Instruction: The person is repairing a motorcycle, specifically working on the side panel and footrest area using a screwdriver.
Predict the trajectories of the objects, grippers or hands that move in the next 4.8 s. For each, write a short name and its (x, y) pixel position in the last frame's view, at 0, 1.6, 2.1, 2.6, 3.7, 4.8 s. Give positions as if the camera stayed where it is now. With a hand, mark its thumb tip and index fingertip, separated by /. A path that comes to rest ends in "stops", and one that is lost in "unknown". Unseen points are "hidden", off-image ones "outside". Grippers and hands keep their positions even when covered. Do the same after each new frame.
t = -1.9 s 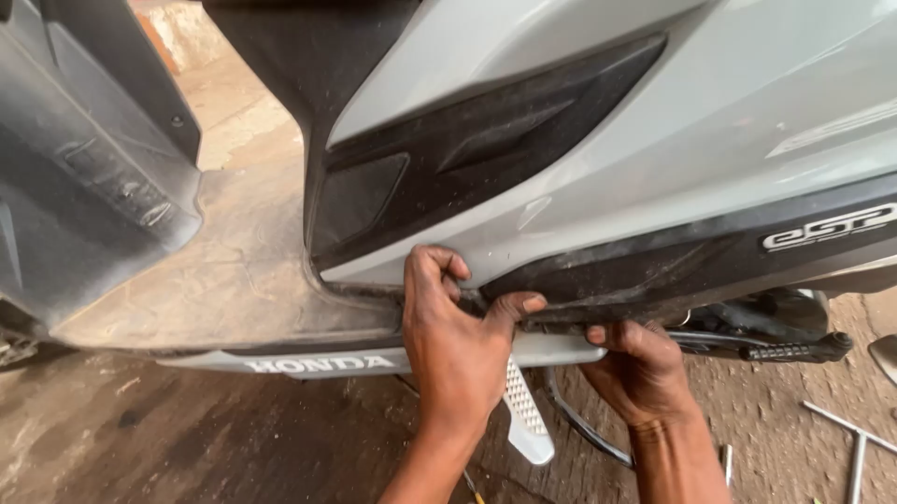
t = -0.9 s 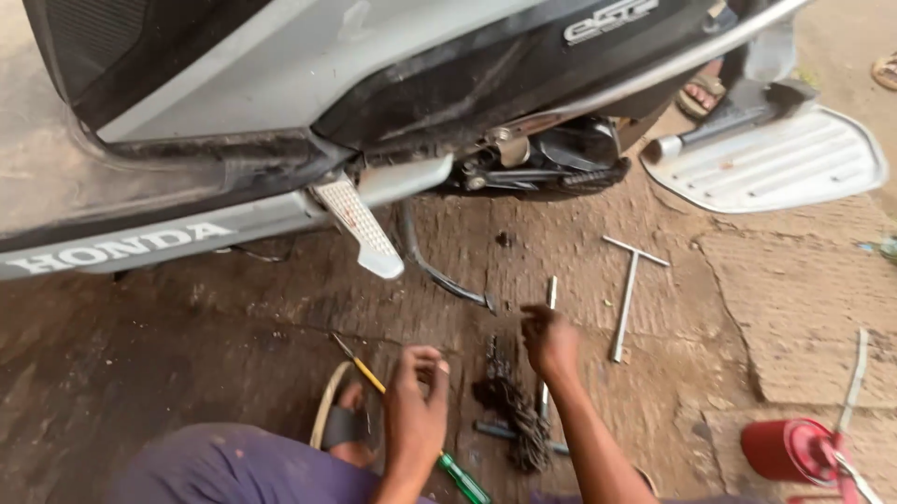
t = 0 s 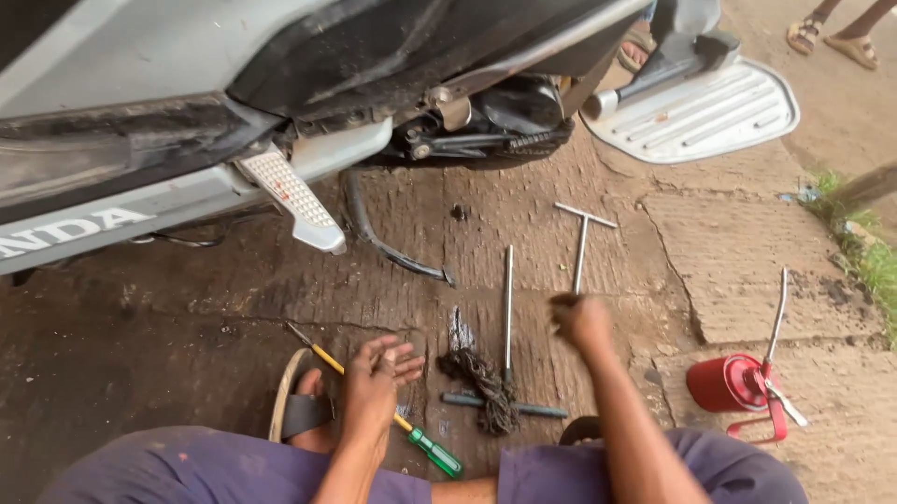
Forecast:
yellow screwdriver with green handle: (394, 416) (538, 353) (410, 383) (410, 383) (410, 383) hidden
chrome side guard rail: (561, 42) (561, 42) (674, 24) (692, 19) (658, 27) outside
left hand: (391, 349)/(398, 338) (439, 258)/(451, 241) (378, 270)/(388, 236) (324, 218)/(338, 201) (222, 130)/(232, 121) (257, 148)/(272, 127)
right hand: (556, 309)/(553, 302) (491, 383)/(490, 372) (458, 142)/(493, 118) (478, 119)/(470, 114) (462, 84)/(461, 85) unknown

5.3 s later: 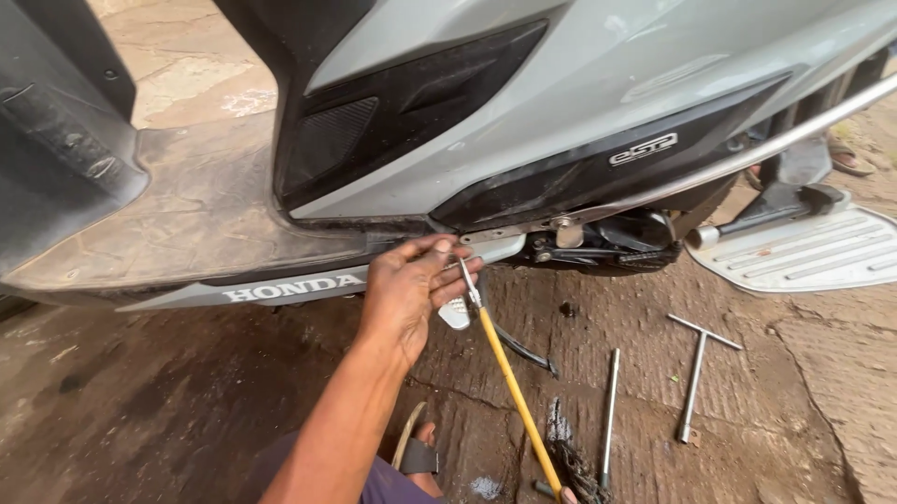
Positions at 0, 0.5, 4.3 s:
yellow screwdriver with green handle: hidden (523, 345) (489, 411)
left hand: (441, 245)/(455, 240) (419, 265)/(432, 261) (477, 271)/(461, 252)

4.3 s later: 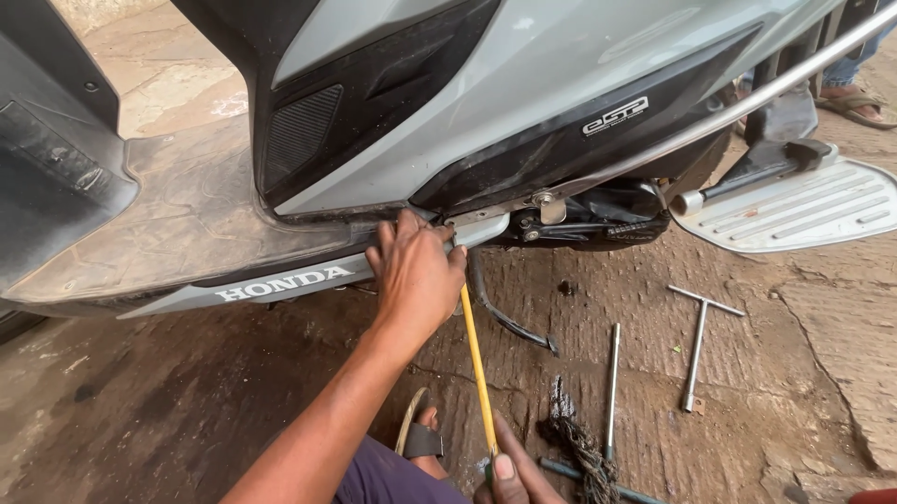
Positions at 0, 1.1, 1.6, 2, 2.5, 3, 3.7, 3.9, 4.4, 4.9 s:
yellow screwdriver with green handle: (482, 392) (478, 389) (478, 390) (477, 391) (476, 392) (454, 369) (518, 372) (511, 338) (522, 291) (510, 343)
dark greasy rag: (579, 452) (579, 452) (579, 452) (579, 452) (579, 452) (564, 467) (521, 480) (502, 486) stops
left hand: (461, 255)/(444, 237) (450, 269)/(437, 227) (445, 321)/(449, 314) (497, 371)/(522, 371) (537, 407)/(544, 405) (518, 458)/(521, 424) (507, 325)/(525, 334) (508, 298)/(518, 314) (511, 236)/(513, 249) (501, 278)/(508, 293)
right hand: (501, 454)/(505, 418) (498, 459)/(487, 428) unknown

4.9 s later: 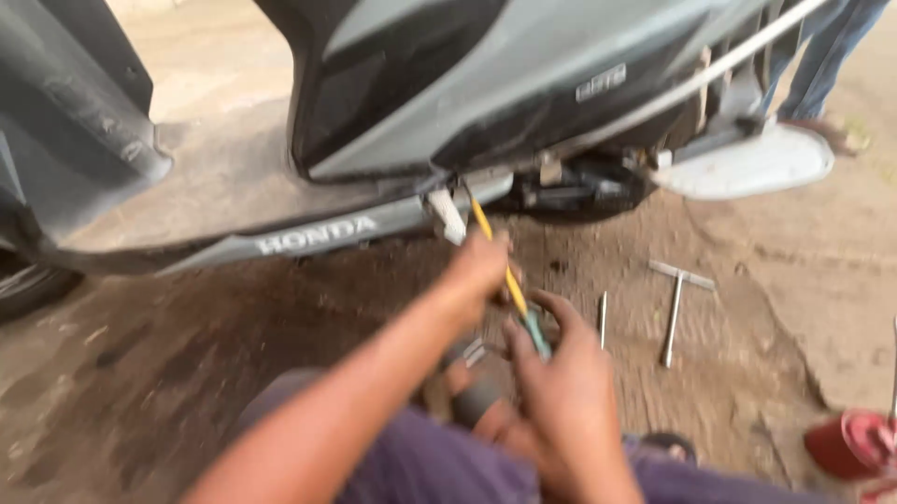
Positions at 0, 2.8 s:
left hand: (505, 240)/(510, 254) (483, 218)/(483, 215)

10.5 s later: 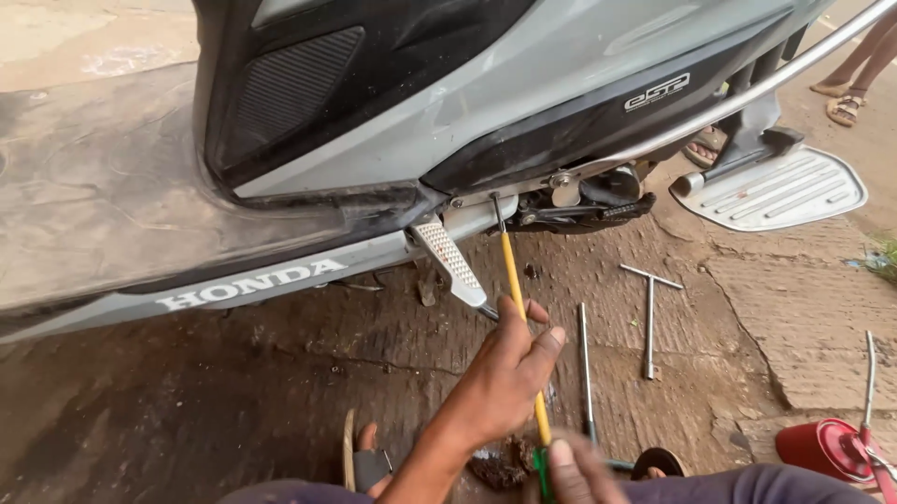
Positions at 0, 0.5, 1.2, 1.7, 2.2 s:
yellow screwdriver with green handle: (530, 357) (555, 365) (512, 370) (511, 364) (534, 375)
left hand: (558, 327)/(545, 325) (565, 312)/(543, 302) (518, 333)/(542, 302) (528, 297)/(532, 285) (555, 288)/(550, 277)
right hand: (563, 462)/(552, 458) (577, 452)/(601, 434) (544, 442)/(534, 450) (504, 451)/(530, 436) (531, 446)/(527, 434)

